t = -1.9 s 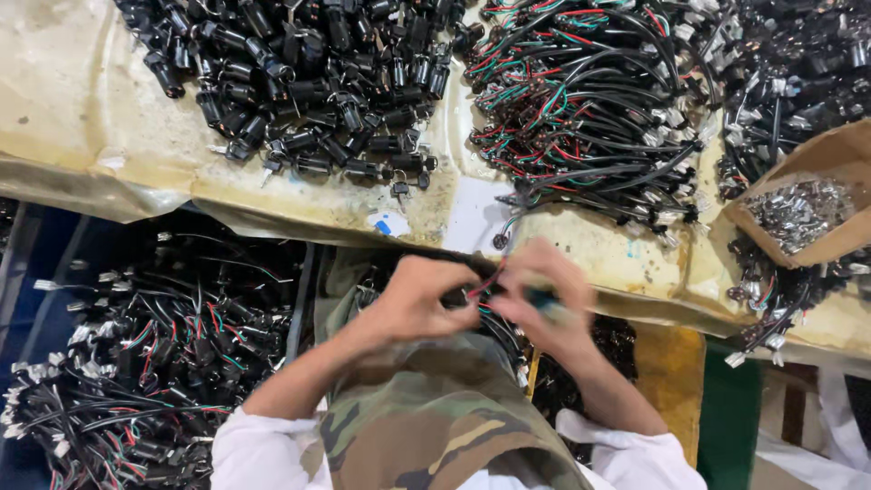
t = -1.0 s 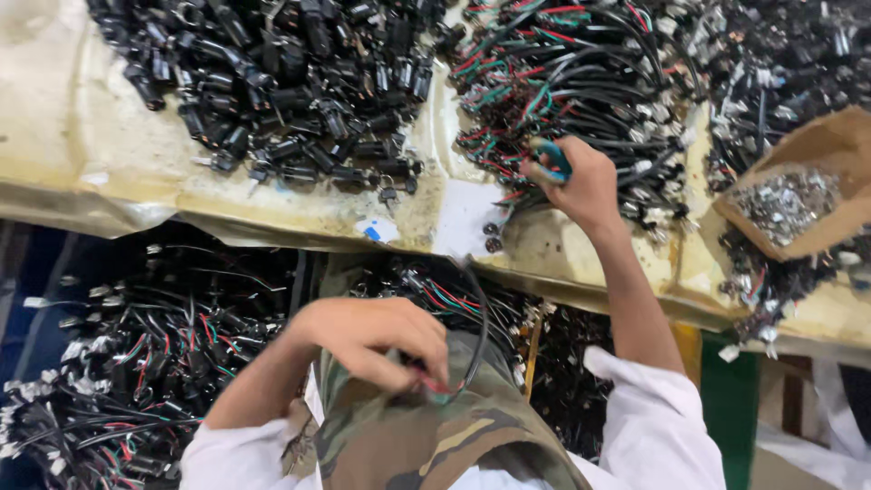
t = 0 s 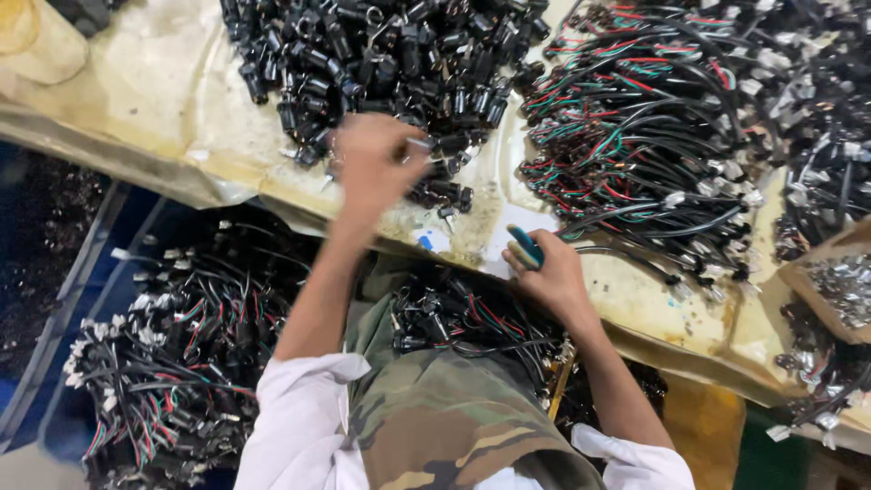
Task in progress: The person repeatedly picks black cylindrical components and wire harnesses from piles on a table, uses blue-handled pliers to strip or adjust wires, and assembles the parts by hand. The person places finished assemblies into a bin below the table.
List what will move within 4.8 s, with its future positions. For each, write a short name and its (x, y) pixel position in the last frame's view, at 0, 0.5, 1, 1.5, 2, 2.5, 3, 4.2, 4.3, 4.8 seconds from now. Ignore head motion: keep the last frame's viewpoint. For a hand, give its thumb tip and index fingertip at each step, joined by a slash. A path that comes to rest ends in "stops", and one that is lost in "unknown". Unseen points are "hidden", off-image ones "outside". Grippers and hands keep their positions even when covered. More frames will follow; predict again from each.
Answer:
blue-handled pliers: (524, 246) (507, 246) (513, 261) (544, 318) (649, 385) (708, 350) (607, 224) (580, 272) (572, 293) (637, 323)
black cylindrical switch: hidden (303, 139) (384, 192) (489, 320) (506, 376) (483, 344) hidden hidden hidden hidden
black wire harness: (606, 250) (596, 239) (591, 201) (556, 243) (551, 298) (553, 303) hidden hidden hidden hidden
black cylindrical switch: hidden hidden hidden hidden hidden hidden hidden (482, 273) (493, 290) (499, 322)
black wire harness: hidden hidden hidden hidden hidden hidden hidden (545, 208) (515, 209) (477, 276)
left hand: (419, 158)/(412, 141) (300, 145)/(290, 124) (410, 204)/(381, 180) (502, 341)/(510, 318) (519, 385)/(512, 366) (503, 362)/(515, 346) (467, 285)/(480, 260) (505, 288)/(506, 271) (505, 311)/(508, 289) (515, 336)/(504, 318)
right hand: (504, 255)/(523, 247) (520, 268)/(518, 234) (509, 264)/(522, 251) (523, 321)/(535, 309) (646, 408)/(607, 383) (676, 312)/(667, 317) (594, 216)/(609, 212) (538, 262)/(542, 258) (533, 277)/(545, 270) (655, 341)/(601, 325)

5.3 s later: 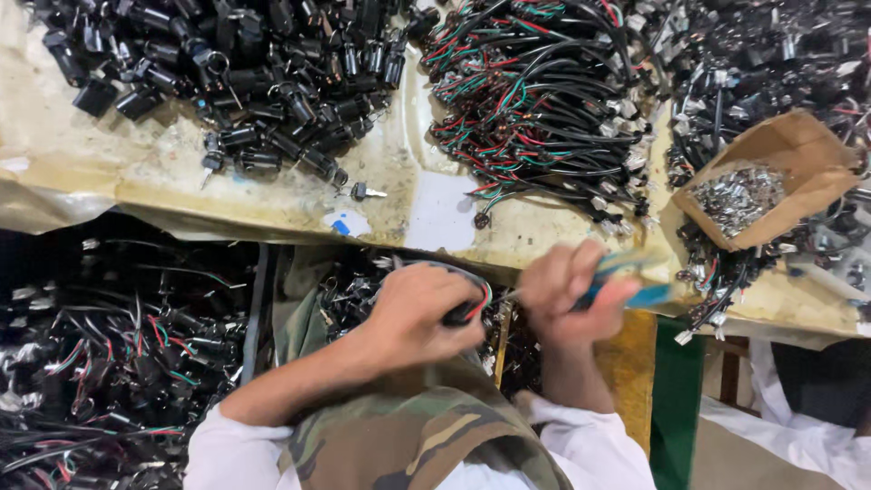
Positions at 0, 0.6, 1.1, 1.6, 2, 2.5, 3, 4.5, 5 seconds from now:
blue-handled pliers: (621, 284) (733, 114) (439, 211) (457, 212) (485, 262) (561, 316) (562, 244) (487, 263) (518, 293)
black wire harness: (456, 268) (454, 302) hidden hidden hidden hidden hidden hidden hidden
black cylindrical switch: hidden hidden (352, 153) (413, 219) (437, 289) (461, 353) hidden hidden hidden
black wire harness: hidden hidden (527, 173) (487, 182) (444, 193) (485, 250) (517, 358) hidden hidden
black wire harness: hidden hidden (581, 211) (581, 211) (581, 211) (581, 211) (597, 217) (451, 191) (472, 212)
left hand: (477, 320)/(476, 298) (385, 291)/(405, 263) (359, 169)/(349, 139) (433, 238)/(434, 216) (452, 309)/(449, 287) (483, 367)/(458, 345) (433, 347)/(453, 330) (451, 317)/(450, 296) (455, 309)/(444, 290)
right hand: (638, 285)/(582, 284) (669, 83)/(689, 96) (446, 224)/(443, 197) (451, 232)/(455, 205) (457, 287)/(453, 267) (578, 339)/(528, 339) (547, 242)/(571, 224) (449, 296)/(459, 271) (459, 295)/(481, 279)

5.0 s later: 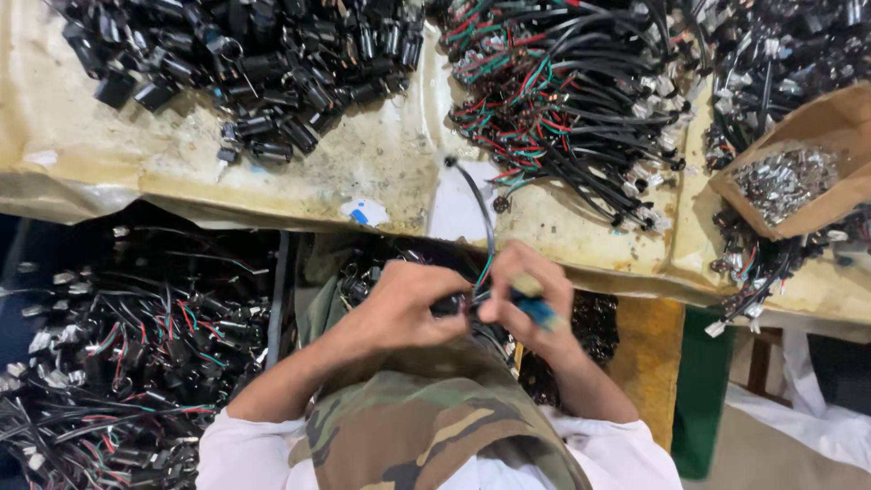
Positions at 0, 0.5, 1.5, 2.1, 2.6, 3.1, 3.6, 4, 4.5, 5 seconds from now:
blue-handled pliers: (533, 305) (505, 297) (639, 250) (468, 198) (454, 206) (494, 217) (475, 240) (469, 245) (627, 289) (510, 284)
black cylindrical switch: (448, 305) (458, 320) (404, 359) hidden hidden hidden hidden hidden hidden hidden
black wire harness: (486, 220) (484, 224) (462, 402) hidden hidden hidden hidden hidden hidden hidden
black cylindrical switch: hidden hidden hidden hidden (416, 129) (422, 203) (425, 214) (427, 211) (439, 246) (455, 301)
black wire harness: hidden hidden hidden hidden (540, 161) (528, 158) (473, 177) (468, 181) (521, 239) (430, 233)
left hand: (468, 316)/(457, 296) (469, 337)/(465, 319) (432, 383)/(446, 369) (435, 69)/(410, 50) (409, 114)/(424, 93) (419, 178)/(433, 192) (413, 190)/(424, 199) (417, 187)/(429, 190) (472, 265)/(470, 243) (457, 330)/(460, 299)
right hand: (472, 304)/(495, 288) (483, 320)/(482, 300) (578, 233)/(581, 230) (468, 184)/(474, 175) (458, 220)/(465, 191) (468, 220)/(479, 210) (435, 239)/(445, 230) (447, 230)/(455, 222) (540, 301)/(560, 280) (492, 307)/(469, 294)

